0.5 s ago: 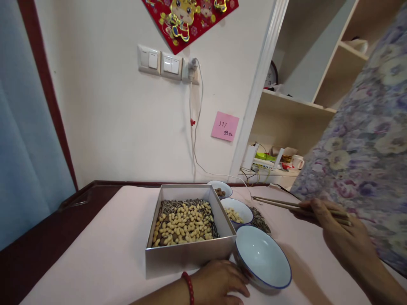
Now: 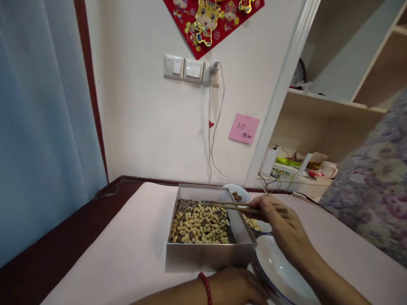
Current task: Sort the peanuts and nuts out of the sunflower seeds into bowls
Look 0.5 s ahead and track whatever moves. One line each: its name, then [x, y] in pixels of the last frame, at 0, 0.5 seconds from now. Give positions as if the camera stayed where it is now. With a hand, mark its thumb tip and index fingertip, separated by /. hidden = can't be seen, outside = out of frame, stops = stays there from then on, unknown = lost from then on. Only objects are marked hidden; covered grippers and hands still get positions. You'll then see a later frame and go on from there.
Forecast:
pair of wooden chopsticks: [251, 208] [205, 205]
right hand: [259, 196]/[250, 207] [203, 196]/[205, 206]

